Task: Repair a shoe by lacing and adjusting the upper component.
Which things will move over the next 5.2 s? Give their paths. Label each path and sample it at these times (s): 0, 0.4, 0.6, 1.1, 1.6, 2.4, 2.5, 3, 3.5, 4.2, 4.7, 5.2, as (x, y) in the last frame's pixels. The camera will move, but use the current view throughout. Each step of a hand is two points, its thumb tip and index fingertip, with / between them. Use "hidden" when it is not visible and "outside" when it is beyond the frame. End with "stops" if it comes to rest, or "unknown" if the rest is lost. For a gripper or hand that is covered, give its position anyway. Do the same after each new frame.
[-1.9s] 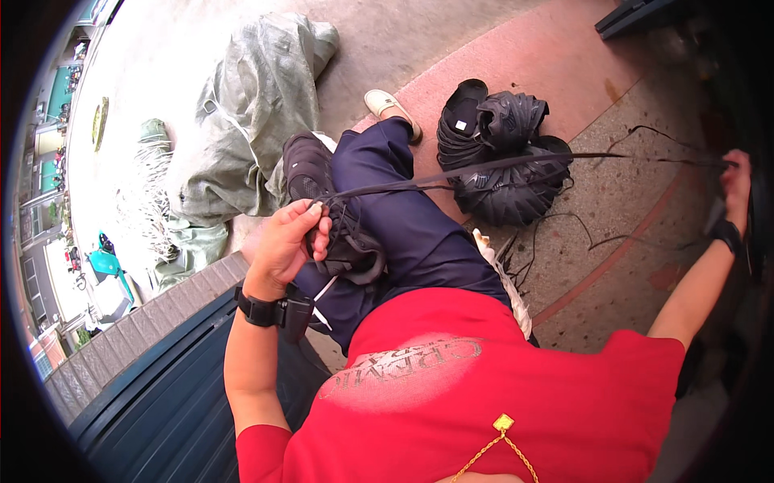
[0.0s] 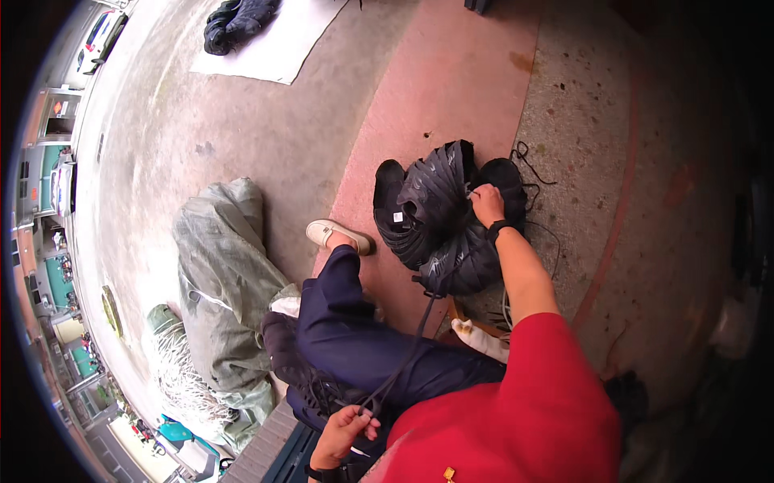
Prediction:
bunch of black shoelaces: (428, 312) (425, 353) (396, 400) (292, 460) (321, 360) (315, 448) (304, 450) (321, 431) (341, 422) (339, 436) (306, 422) outside
left hand: (367, 416)/(370, 415) (353, 414)/(360, 415) (322, 409)/(330, 406) (287, 442)/(297, 441) (289, 438)/(296, 435) (303, 446)/(313, 440) (302, 447)/(311, 439) (323, 440)/(334, 431) (335, 434)/(343, 435) (333, 432)/(342, 432) (282, 463)/(293, 466) (208, 474)/(211, 474)
right hand: (473, 194)/(475, 194) (629, 91)/(609, 92) (535, 253)/(524, 238) (263, 459)/(261, 440) (430, 85)/(436, 71) (291, 441)/(305, 434) (296, 451)/(316, 445) (305, 422)/(321, 421) (307, 387)/(311, 385) (341, 441)/(345, 429) (411, 299)/(402, 289) (708, 78)/(699, 67)

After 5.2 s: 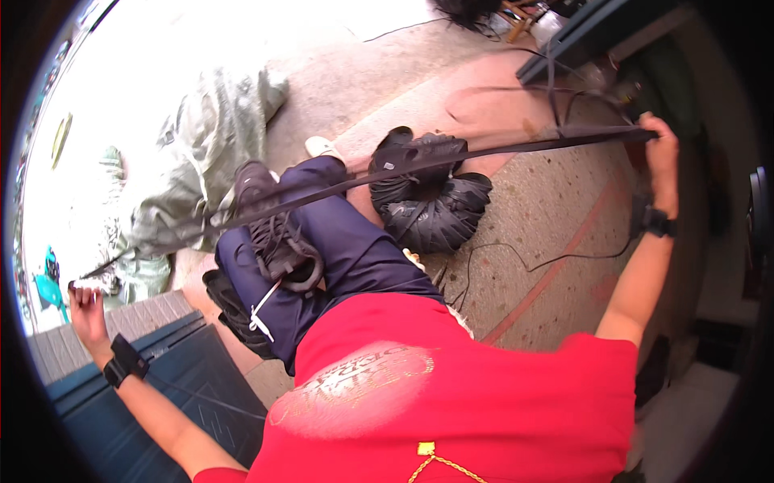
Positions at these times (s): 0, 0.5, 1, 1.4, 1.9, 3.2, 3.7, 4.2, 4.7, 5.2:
bunch of black shoelaces: (381, 176) (393, 183) (396, 189) (380, 206) (315, 257) (392, 239) (366, 246) stops
laced black shoe upper: (275, 229) (275, 229) (275, 229) (275, 229) (275, 229) (270, 224) (249, 233) stops
black shoe upper: hidden hidden hidden hidden hidden hidden (213, 303) (233, 299) (157, 270) (226, 246)
left hand: (70, 293)/(74, 293) (73, 300)/(76, 299) (134, 233)/(143, 225) (293, 231)/(288, 255) (307, 258)/(311, 269) (314, 274)/(299, 230) (250, 275)/(239, 263) (221, 308)/(221, 312) (159, 295)/(164, 314) (223, 291)/(231, 290)
right hand: (641, 127)/(636, 120) (561, 155)/(554, 150) (601, 115)/(606, 99) (299, 223)/(292, 227) (320, 265)/(330, 264) (339, 295)/(341, 291) (333, 245)/(328, 240) (287, 293)/(282, 289) (207, 326)/(200, 305) (235, 271)/(234, 269)

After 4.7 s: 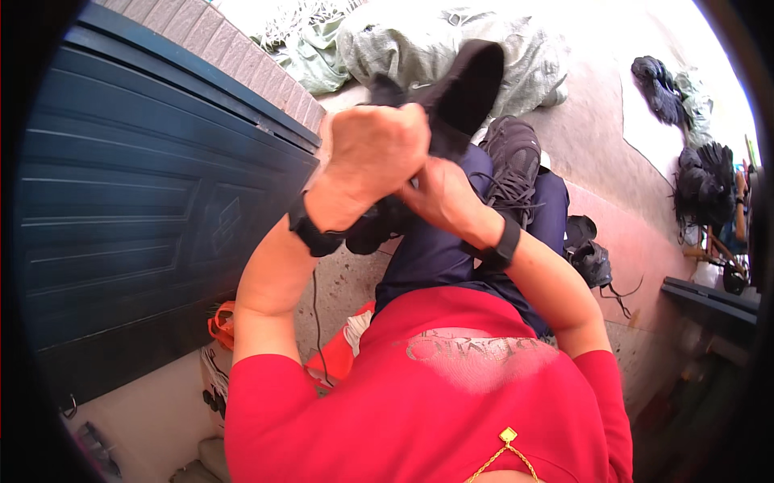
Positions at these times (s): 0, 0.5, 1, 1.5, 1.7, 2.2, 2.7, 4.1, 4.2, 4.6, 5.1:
bunch of black shoelaces: (537, 279) (537, 279) (537, 279) (537, 279) (537, 279) (537, 279) (537, 279) hidden hidden hidden (513, 278)
black shoe upper: (450, 106) (493, 166) (518, 205) (511, 200) (510, 198) (510, 185) (510, 185) (507, 186) (507, 186) (508, 187) (516, 191)
left hand: (417, 119)/(397, 134) (424, 176)/(426, 182) (492, 226)/(470, 205) (474, 230)/(460, 211) (472, 228)/(461, 208) (476, 214)/(463, 207) (481, 236)/(477, 221) (488, 229)/(494, 222) (488, 227)/(491, 223) (489, 230)/(500, 223) (524, 216)/(528, 210)
right hand: (398, 185)/(411, 166) (487, 191)/(480, 186) (528, 252)/(520, 243) (510, 252)/(524, 228) (522, 249)/(533, 227) (522, 236)/(532, 211) (513, 238)/(520, 211) (523, 227)/(528, 219) (524, 227)/(527, 219) (531, 228)/(532, 222) (537, 277)/(538, 273)

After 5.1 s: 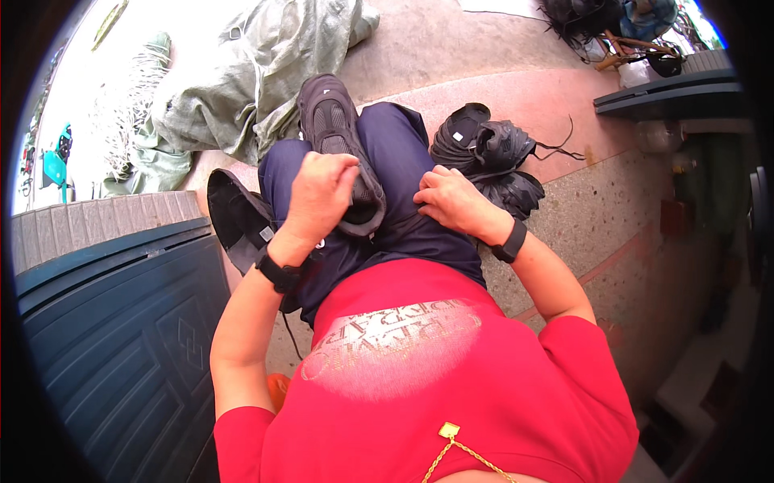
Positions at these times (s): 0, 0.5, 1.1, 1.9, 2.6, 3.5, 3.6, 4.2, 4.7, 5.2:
bunch of black shoelaces: (409, 222) (409, 231) (424, 211) stops
single black shoelace: hidden hidden (352, 174) (335, 141) (335, 141) (343, 132) (334, 137) (342, 126) (345, 137) (341, 139)
left hand: (354, 173)/(353, 164) (386, 212)/(388, 200) (351, 166)/(359, 176) (331, 151)/(320, 140) (325, 145)/(324, 141) unknown
right hand: (426, 209)/(424, 205) (425, 222)/(421, 220) (387, 151)/(373, 135) (352, 137)/(353, 136) (343, 144)/(344, 140) (526, 114)/(517, 107) (637, 120)/(627, 111) (642, 72)/(631, 61) (361, 142)/(361, 138) (356, 144)/(357, 139)

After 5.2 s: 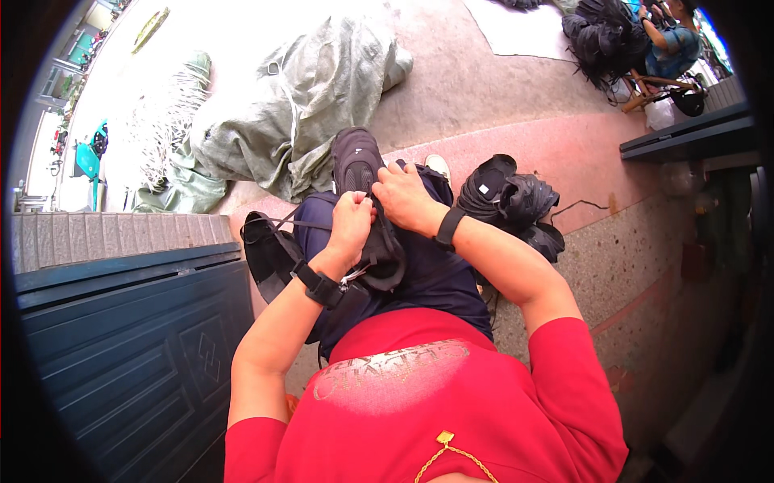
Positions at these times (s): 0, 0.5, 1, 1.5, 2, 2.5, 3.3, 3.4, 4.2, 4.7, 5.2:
single black shoelace: (369, 196) (365, 196) (378, 196) (379, 194) (363, 204) (366, 199) (366, 200) (367, 197) (361, 188) (363, 208) (353, 200)
left hand: (370, 199)/(370, 198) (351, 191)/(347, 176) (375, 206)/(365, 201) (376, 207)/(375, 204) (358, 206)/(354, 206) (329, 209)/(333, 203) (362, 179)/(361, 179) (357, 192)/(359, 195) (351, 199)/(348, 198) (357, 213)/(349, 197) (350, 209)/(350, 198)
right hand: (383, 201)/(384, 196) (379, 200)/(386, 196) (387, 203)/(385, 197) (387, 201)/(383, 197) (373, 215)/(375, 211) (663, 239)/(661, 244) (479, 255)/(476, 251) (461, 210)/(457, 203) (364, 189)/(374, 192) (364, 214)/(367, 211) (367, 211)/(368, 208)

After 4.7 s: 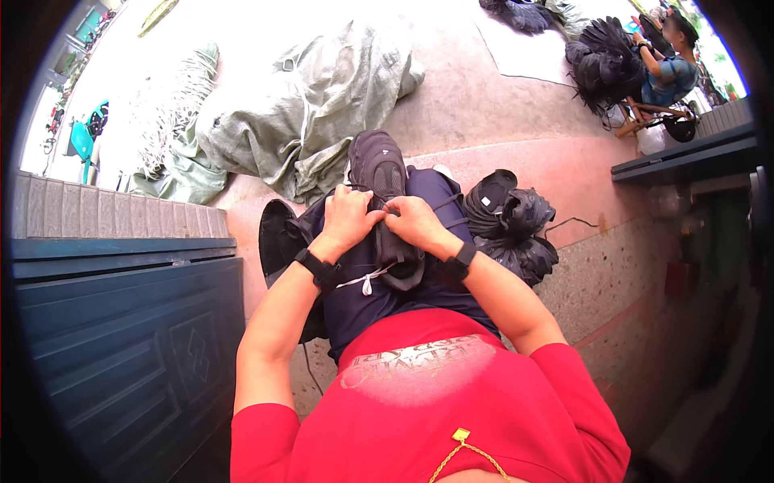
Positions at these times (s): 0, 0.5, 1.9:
single black shoelace: (383, 208) (373, 200) (399, 202)
left hand: (378, 213)/(369, 197) (370, 208)/(369, 197) (398, 212)/(401, 210)
right hand: (386, 214)/(387, 212) (386, 212)/(387, 209) (402, 200)/(390, 197)

